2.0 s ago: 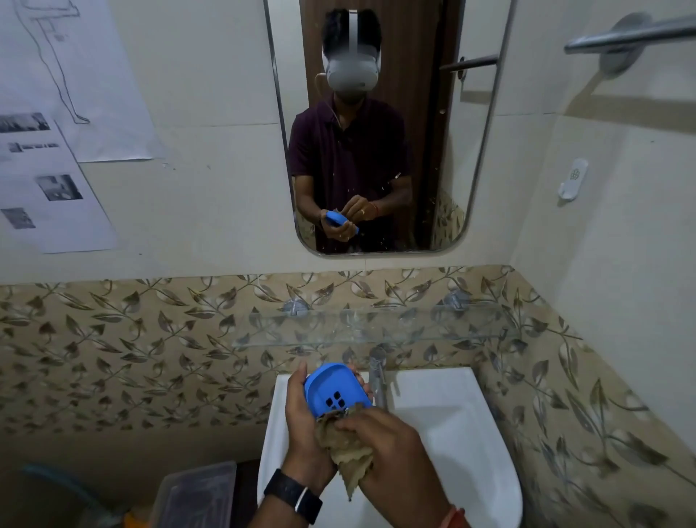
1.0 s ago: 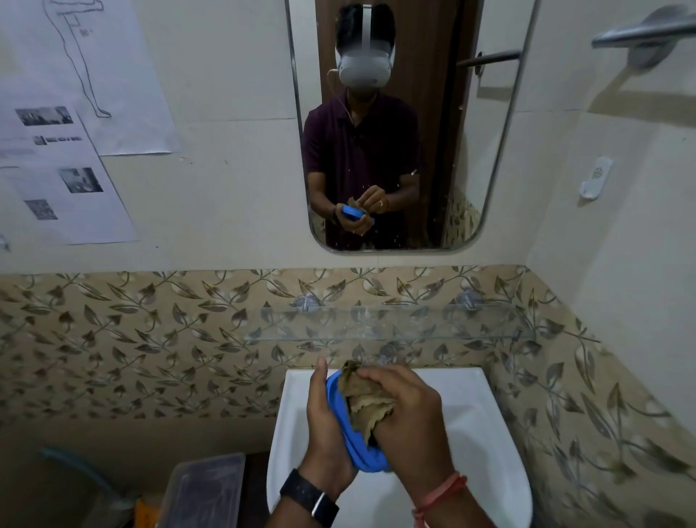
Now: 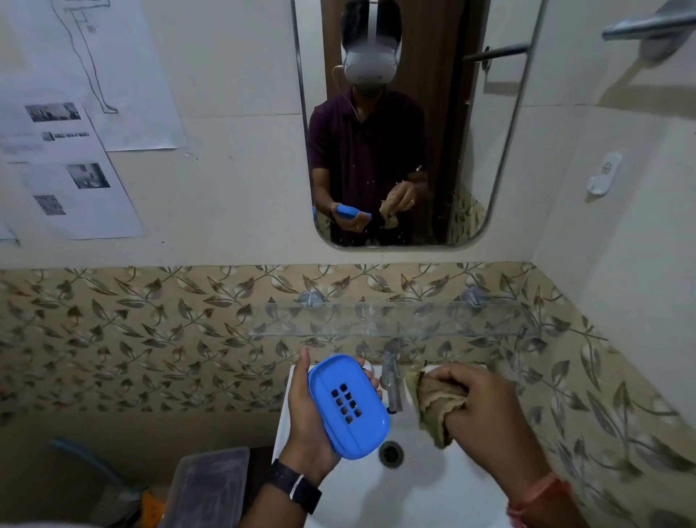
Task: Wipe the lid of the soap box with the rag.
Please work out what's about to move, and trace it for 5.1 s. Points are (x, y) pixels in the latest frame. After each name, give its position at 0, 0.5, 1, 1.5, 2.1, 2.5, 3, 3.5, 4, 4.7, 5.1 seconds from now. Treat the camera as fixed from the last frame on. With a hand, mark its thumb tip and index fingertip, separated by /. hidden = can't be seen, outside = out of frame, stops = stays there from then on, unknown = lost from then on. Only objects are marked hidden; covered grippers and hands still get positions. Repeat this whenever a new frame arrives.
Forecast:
blue perforated soap box base: (348, 406) (345, 405) (358, 396) (331, 391) (354, 385) (350, 385) (351, 387) (349, 391) (365, 400) (379, 407) (382, 419)
olive-brown rag: (434, 403) (370, 435) (418, 423) (377, 407) (394, 407) (386, 410) (386, 414) (392, 409) (412, 393) (416, 392) (403, 395)
left hand: (311, 347)/(363, 368) (315, 349)/(365, 365) (333, 362)/(333, 369) (348, 367)/(357, 378) (344, 360)/(343, 373) (338, 360)/(341, 372) (344, 359)/(342, 378) (323, 363)/(339, 363) (339, 385)/(355, 373) (371, 394)/(381, 393) (375, 401)/(382, 399)
right hand: (441, 399)/(420, 377) (372, 434)/(352, 417) (421, 437)/(414, 402) (388, 411)/(381, 377) (416, 426)/(403, 364) (412, 431)/(396, 364) (416, 442)/(400, 372) (405, 425)/(405, 381) (422, 412)/(425, 360) (425, 395)/(411, 347) (422, 397)/(399, 350)

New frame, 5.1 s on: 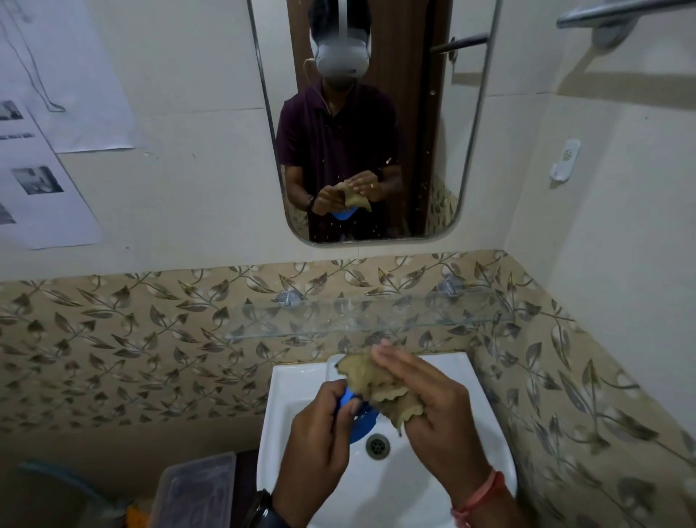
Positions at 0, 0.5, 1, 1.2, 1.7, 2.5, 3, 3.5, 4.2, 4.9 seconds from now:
blue perforated soap box base: (360, 415) (353, 395) (352, 386) (355, 389) (353, 391) (343, 376) (349, 390) (357, 371) (346, 362) (364, 363)
olive-brown rag: (380, 389) (397, 384) (389, 399) (398, 383) (392, 362) (392, 376) (394, 384) (384, 405) (352, 396) (342, 394)
left hand: (352, 397)/(359, 395) (340, 397)/(350, 388) (331, 385)/(340, 380) (335, 389)/(346, 386) (332, 386)/(344, 382) (312, 386)/(328, 366) (309, 374)/(319, 362) (321, 387)/(329, 371) (305, 383)/(314, 362) (315, 380)/(326, 360)
right hand: (398, 390)/(373, 344) (418, 390)/(395, 331) (372, 397)/(373, 371) (381, 363)/(372, 352) (383, 362)/(369, 332) (382, 375)/(368, 371) (393, 402)/(399, 356) (375, 380)/(372, 368) (372, 416)/(339, 372) (347, 394)/(334, 377)

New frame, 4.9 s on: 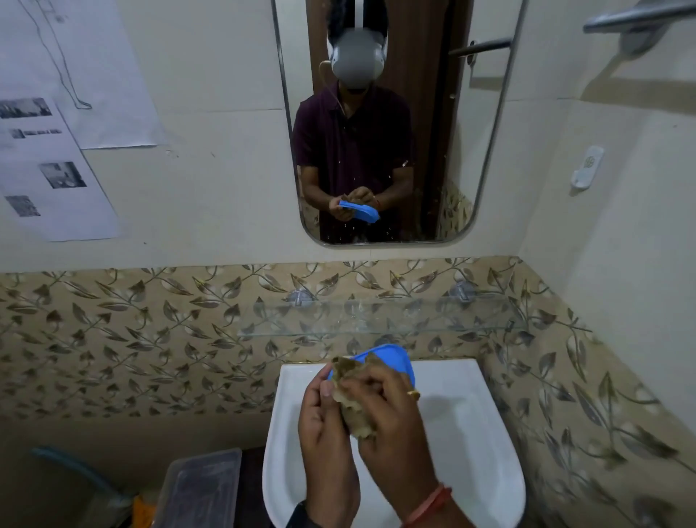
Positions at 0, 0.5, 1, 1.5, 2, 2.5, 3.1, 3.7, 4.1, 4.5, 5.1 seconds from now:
blue perforated soap box base: (375, 366) (376, 370) (361, 385) (365, 379) (364, 374) (374, 365) (379, 394) (388, 385) (389, 382) (383, 380) (383, 378)
olive-brown rag: (353, 396) (360, 397) (399, 402) (402, 401) (399, 395) (372, 394) (405, 390) (400, 391) (406, 389) (394, 394) (376, 415)
left hand: (326, 381)/(337, 362) (337, 388)/(343, 366) (322, 376)/(326, 357) (323, 372)/(329, 350) (323, 369)/(329, 350) (339, 370)/(341, 353) (349, 391)/(353, 370) (365, 382)/(368, 363) (369, 382)/(373, 358) (365, 380)/(369, 361) (339, 374)/(349, 359)
right hand: (358, 396)/(345, 378) (359, 407)/(342, 380) (417, 419)/(390, 392) (419, 427)/(395, 390) (418, 413)/(392, 384) (375, 398)/(361, 373) (421, 394)/(403, 365) (407, 396)/(391, 370) (401, 382)/(396, 365) (394, 395)/(386, 373) (372, 416)/(357, 401)

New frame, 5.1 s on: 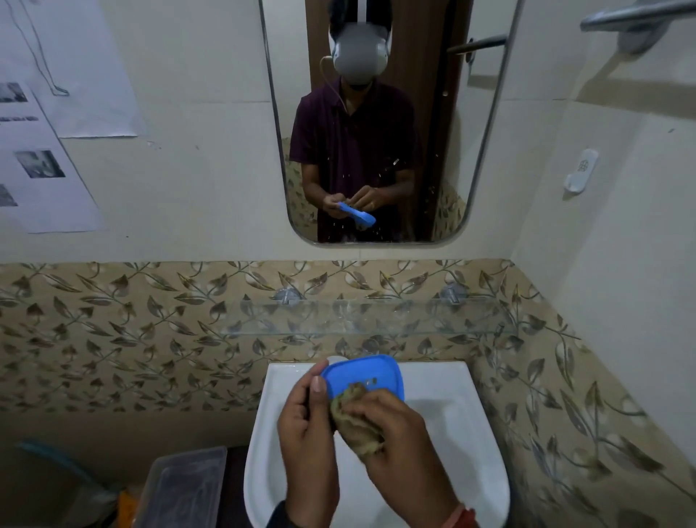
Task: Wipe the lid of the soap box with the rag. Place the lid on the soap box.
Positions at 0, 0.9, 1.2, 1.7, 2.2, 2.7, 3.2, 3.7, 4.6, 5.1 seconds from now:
blue perforated soap box base: (364, 383) (333, 406) (323, 423) (286, 489) (287, 438) (268, 441) (296, 448) (355, 438) (362, 424) (373, 421)
olive-brown rag: (356, 421) (395, 464) (452, 412) (436, 383) stops
white soap box lid: (336, 359) (336, 359) (336, 359) (336, 359) (336, 359) (329, 383) (343, 469) (372, 455) (380, 442) (391, 435)
left hand: (319, 379)/(330, 363) (295, 394)/(302, 384) (286, 412)/(294, 403) (151, 467)/(164, 452) (248, 441)/(262, 421) (225, 432)/(235, 427) (283, 453)/(282, 439) (341, 434)/(354, 441) (364, 418)/(374, 418) (363, 412)/(373, 415)
right hand: (350, 423)/(336, 407) (380, 435)/(381, 435) (454, 392)/(450, 397) unknown

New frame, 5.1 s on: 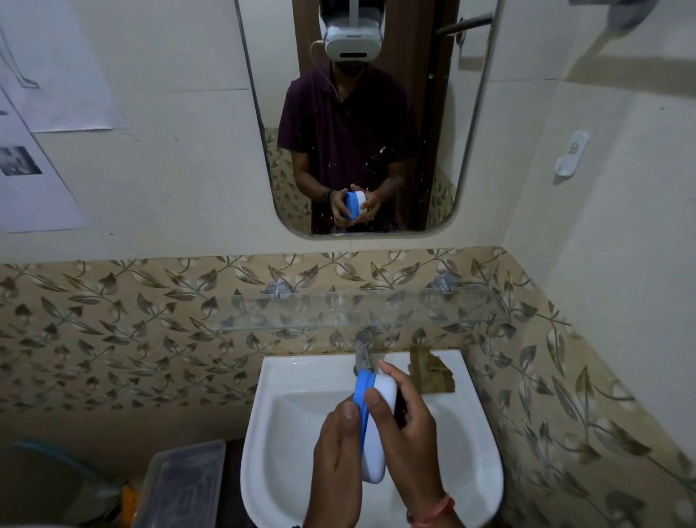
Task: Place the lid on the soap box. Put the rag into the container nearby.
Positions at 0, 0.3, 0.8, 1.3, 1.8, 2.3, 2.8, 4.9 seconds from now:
blue perforated soap box base: (362, 414) (368, 409) (360, 418) (366, 413) (365, 380) (365, 349) (368, 305) (368, 305)
olive-brown rag: (432, 372) (432, 372) (432, 372) (432, 372) (432, 372) (432, 372) (432, 372) outside
white soap box lid: (377, 428) (381, 429) (377, 414) (365, 387) (395, 363) (364, 325) (368, 286) (362, 288)
right hand: (369, 394)/(377, 362) (369, 395)/(375, 365) (393, 365)/(383, 363) (393, 394)/(399, 377) (380, 324)/(369, 322) (369, 356)/(373, 316) (378, 307)/(378, 275) outside/(260, 527)

